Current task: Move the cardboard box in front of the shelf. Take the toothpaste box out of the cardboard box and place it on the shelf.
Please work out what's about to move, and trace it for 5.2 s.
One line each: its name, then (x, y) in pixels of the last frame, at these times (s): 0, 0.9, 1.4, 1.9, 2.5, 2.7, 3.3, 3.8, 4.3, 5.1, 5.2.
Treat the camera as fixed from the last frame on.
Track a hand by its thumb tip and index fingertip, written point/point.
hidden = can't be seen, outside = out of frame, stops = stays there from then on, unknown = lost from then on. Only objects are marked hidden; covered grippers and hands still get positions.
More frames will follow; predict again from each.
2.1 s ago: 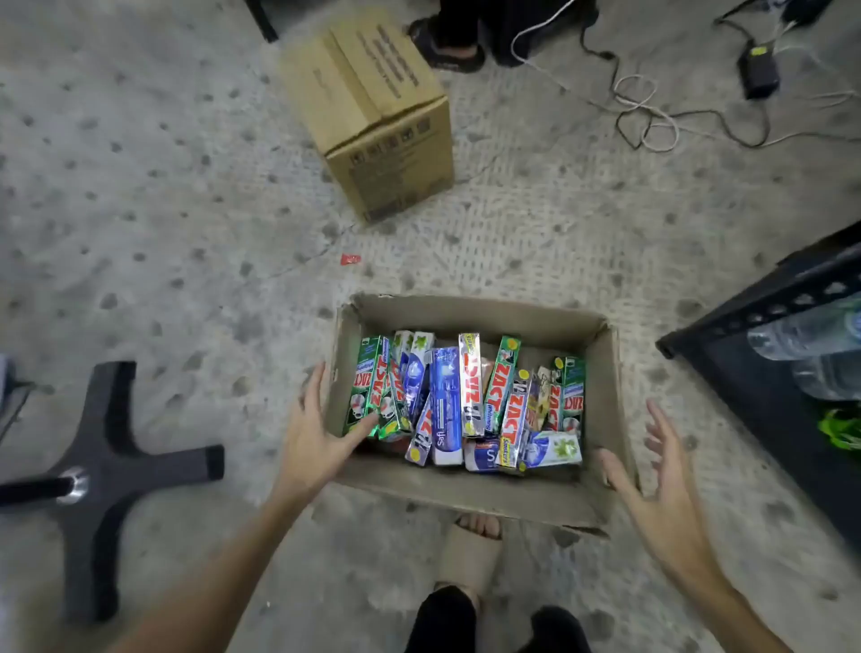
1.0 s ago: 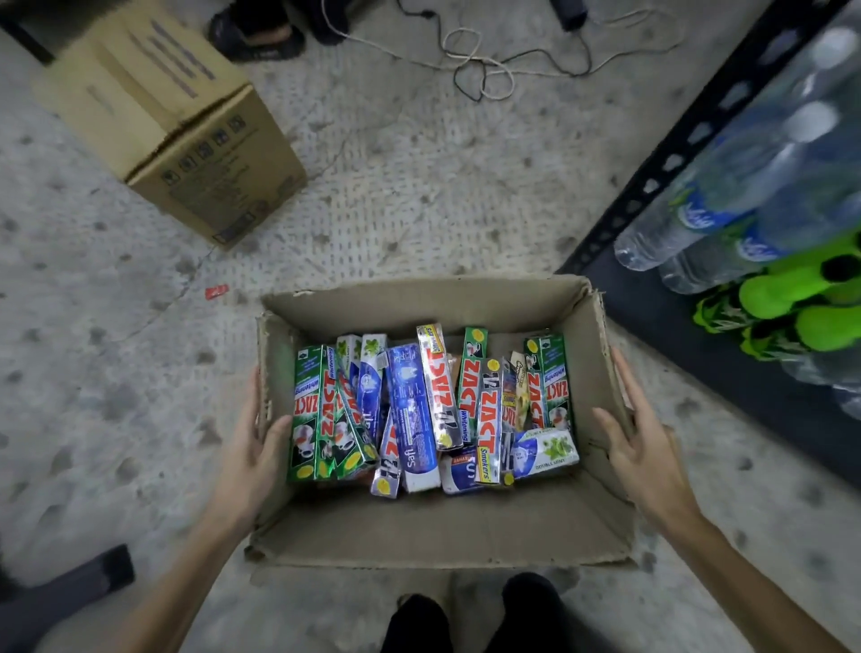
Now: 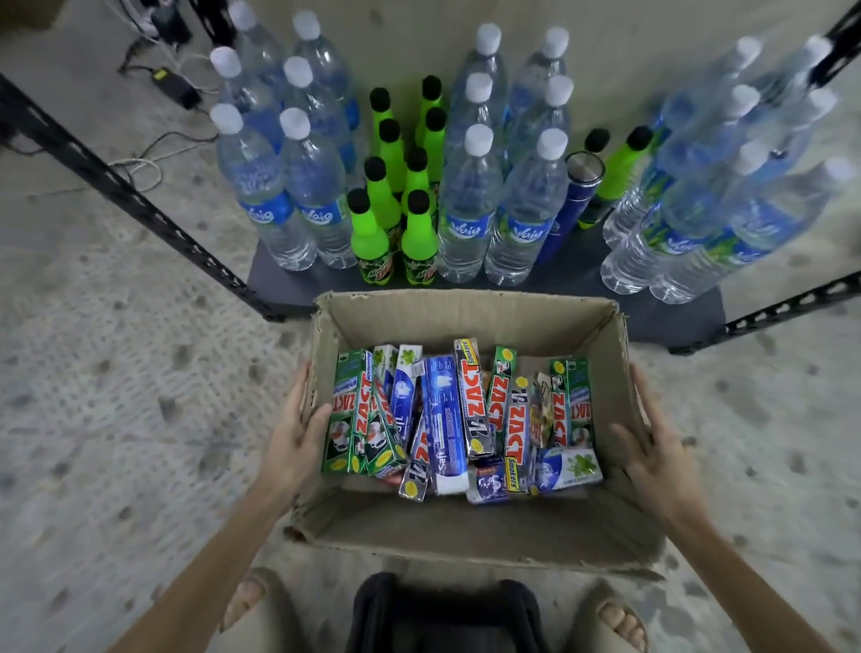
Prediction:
green Zact toothpaste box: (344, 407) (344, 407) (344, 407) (344, 407) (344, 407) (355, 383) (384, 376) (418, 368) hidden hidden outside
black Zact Smokers toothpaste box: (474, 397) (474, 397) (474, 397) (474, 397) (474, 397) (474, 397) (465, 381) (512, 371) outside hidden outside
left hand: (329, 409)/(310, 363) (353, 385)/(325, 337) (343, 383)/(308, 336) (334, 379)/(312, 338) (377, 408)/(348, 390) (380, 407)/(355, 391) (395, 393)/(367, 371) (425, 378)/(392, 336) (475, 262)/(430, 140) outside outside
right hand: (611, 427)/(638, 370) (576, 418)/(616, 368) (559, 414)/(609, 361) (577, 411)/(620, 364) (534, 387)/(540, 370) (473, 401)/(502, 366) (445, 406)/(486, 368) (505, 392)/(537, 355) (798, 323)/outside unknown

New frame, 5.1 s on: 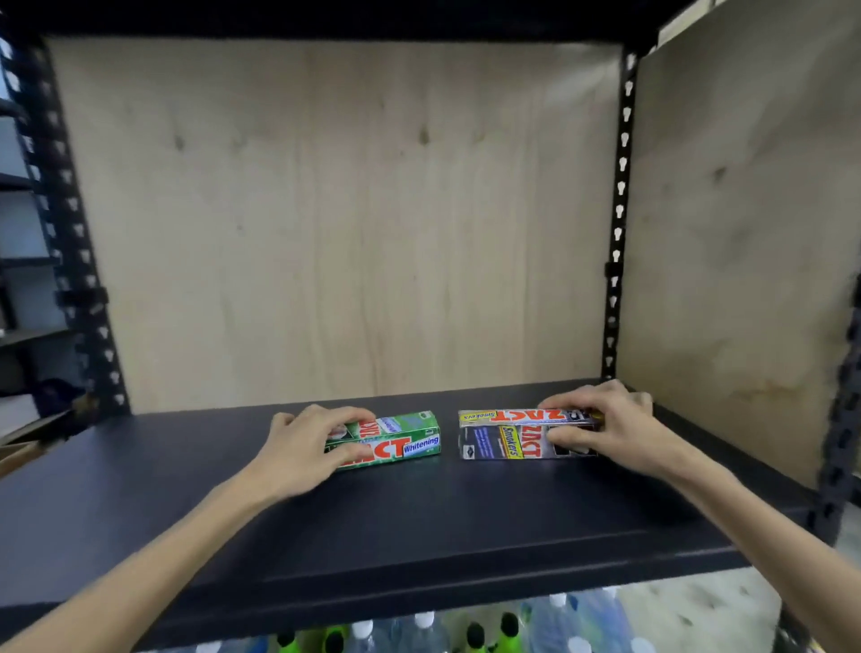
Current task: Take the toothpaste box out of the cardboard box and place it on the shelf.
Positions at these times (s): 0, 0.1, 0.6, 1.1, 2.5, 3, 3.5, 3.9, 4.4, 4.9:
green Zact toothpaste box: (383, 440) (394, 422) (410, 388) (410, 388) hidden hidden hidden (399, 382) stops
black Zact Smokers toothpaste box: (527, 434) (520, 417) (497, 383) (498, 380) hidden hidden hidden (501, 372) stops
blue Safi toothpaste box: outside outside outside outside outside outside outside outside outside (390, 476)
black Zact Smokers toothpaste box: outside outside outside outside outside outside outside outside outside (541, 460)
left hand: (375, 445)/(377, 417) (389, 425)/(386, 398) (404, 394)/(389, 372) (407, 397)/(383, 360) outside outside outside outside outside/(301, 650) (372, 475)/(383, 440)
right hand: (552, 429)/(543, 403) (543, 412)/(535, 391) (514, 377)/(515, 348) (509, 386)/(524, 342) outside outside outside outside outside/(612, 650) (568, 455)/(554, 423)

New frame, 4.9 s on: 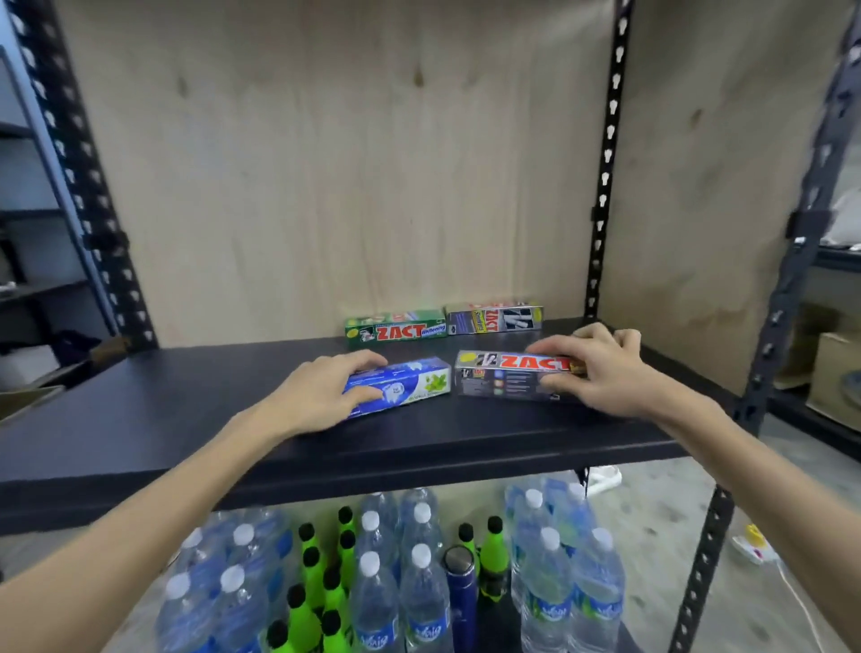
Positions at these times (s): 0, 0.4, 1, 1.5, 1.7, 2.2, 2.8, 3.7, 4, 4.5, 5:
blue Safi toothpaste box: (390, 386) (407, 345) (404, 340) (397, 332) stops
black Zact Smokers toothpaste box: (518, 376) (498, 335) (492, 328) (500, 320) stops
blue and white Safi toothpaste box: outside outside outside outside outside outside outside outside outside outside (344, 443)
green Zact toothpaste box: outside outside outside outside outside outside outside outside outside outside (528, 403)
left hand: (376, 388)/(384, 362) (391, 340)/(399, 322) (394, 338)/(377, 306) (415, 361)/(387, 318) (417, 390)/(392, 349) outside/(341, 652) outside outside outside outside/(280, 638) (330, 438)/(325, 399)
right hand: (540, 370)/(531, 345) (517, 324)/(506, 305) (503, 320)/(508, 289) (475, 351)/(498, 307) (463, 398)/(486, 350) outside/(466, 625) outside outside outside outside/(530, 610) (552, 416)/(562, 367)

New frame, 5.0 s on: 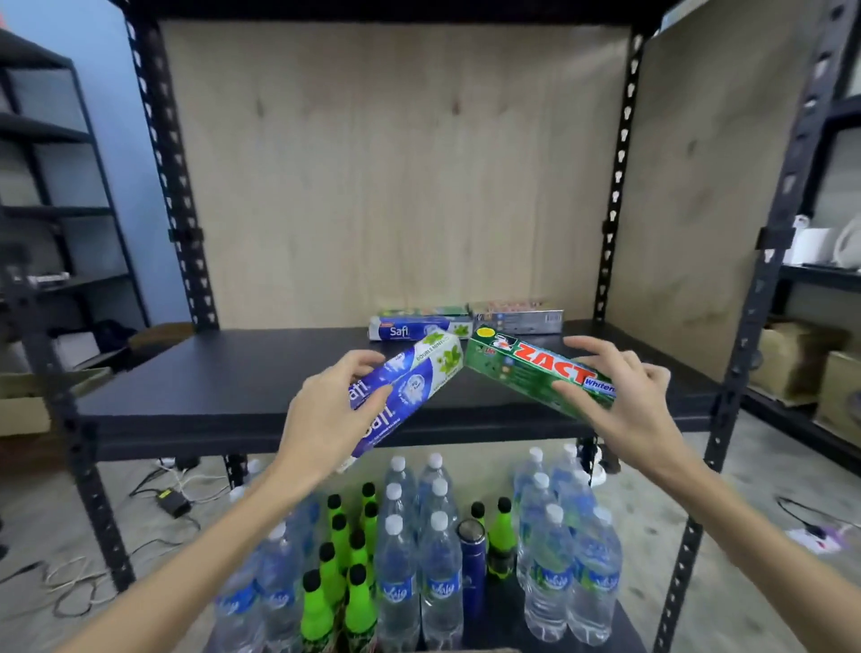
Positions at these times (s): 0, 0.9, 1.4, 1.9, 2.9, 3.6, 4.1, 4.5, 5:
blue and white Safi toothpaste box: (397, 393) (432, 341) (433, 336) (422, 327) stops
green Zact toothpaste box: (541, 373) (524, 334) (517, 328) (524, 323) stops
silver Zact Smokers toothpaste box: outside outside outside outside outside outside outside outside (383, 541)
red and cream Colgate toothpaste box: outside outside outside outside outside outside outside outside (490, 587)
left hand: (385, 390)/(381, 361) (436, 340)/(428, 318) (433, 336)/(425, 310) (440, 344)/(421, 305) outside outside outside outside (391, 558)/(384, 496)
right hand: (559, 381)/(569, 344) (533, 338)/(540, 298) (530, 329)/(536, 293) (513, 338)/(529, 305) outside outside outside outside (470, 569)/(484, 492)

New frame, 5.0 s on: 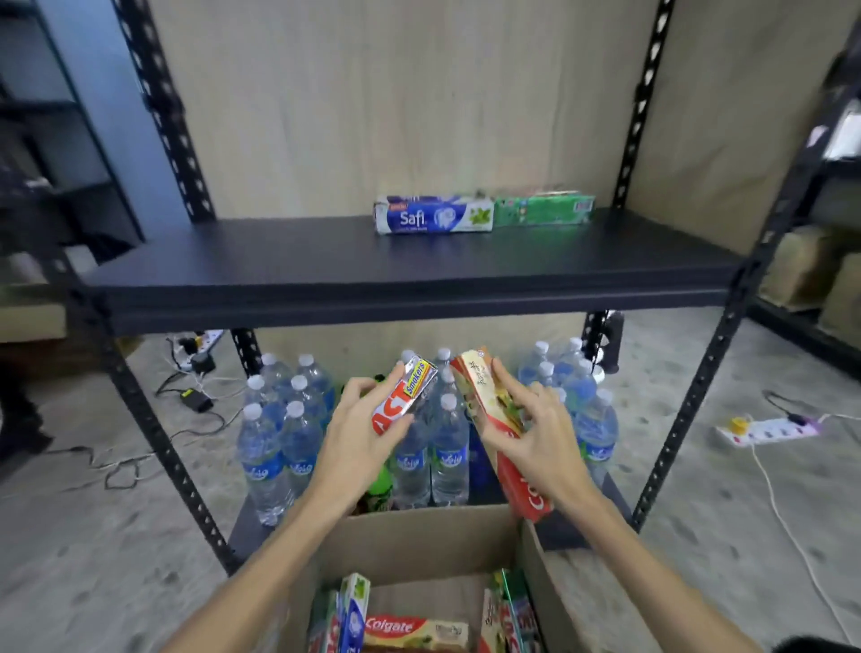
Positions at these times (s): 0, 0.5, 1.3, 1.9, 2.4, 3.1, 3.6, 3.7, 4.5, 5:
silver Zact Smokers toothpaste box: (401, 397) (425, 234) (437, 228) (437, 224) stops
red and cream Colgate toothpaste box: (502, 434) (571, 238) (559, 219) (551, 216) stops
green Zact toothpaste box: (323, 623) (323, 623) (323, 623) (323, 623) (323, 623) (323, 623) (323, 623) (323, 623) (328, 621) (356, 616)
red and cream Colgate toothpaste box: (414, 633) (414, 633) (414, 633) (414, 633) (414, 633) (414, 633) (414, 633) (414, 633) (412, 623) (443, 625)
blue Safi toothpaste box with mint leaves: (352, 613) (352, 613) (352, 613) (352, 613) (352, 613) (352, 613) (352, 613) (352, 613) (352, 613) (378, 626)
left hand: (407, 415)/(399, 362) (433, 240)/(424, 210) (457, 227)/(460, 197) (462, 227)/(452, 185) (471, 231)/(454, 180) (437, 435)/(414, 396) (374, 599)/(350, 579) (369, 625)/(344, 608) (351, 633)/(327, 611) (363, 643)/(348, 601)
right hand: (483, 423)/(497, 357) (539, 224)/(528, 166) (530, 220)/(524, 189) (527, 220)/(533, 179) (523, 233)/(534, 186) (466, 425)/(492, 381) (429, 598)/(445, 553) (425, 616)/(442, 570) (429, 646)/(434, 586) (464, 651)/(463, 588)

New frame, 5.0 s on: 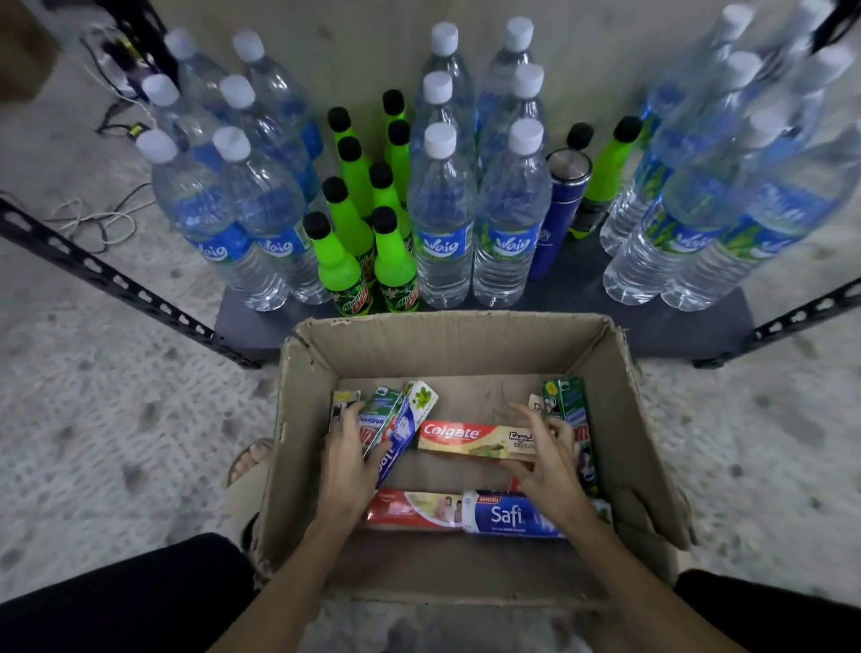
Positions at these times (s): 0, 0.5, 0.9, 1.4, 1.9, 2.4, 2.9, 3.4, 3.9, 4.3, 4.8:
green Zact toothpaste box: (373, 424) (397, 403) (434, 275) hidden hidden outside outside outside outside hidden hidden
red and cream Colgate toothpaste box: (479, 439) (536, 405) (732, 304) hidden hidden outside outside hidden hidden hidden hidden
left hand: (384, 445)/(364, 404) (425, 431)/(381, 377) (463, 342)/(397, 216) unknown
right hand: (502, 463)/(508, 406) (553, 439)/(584, 372) (755, 365)/(860, 236) unknown

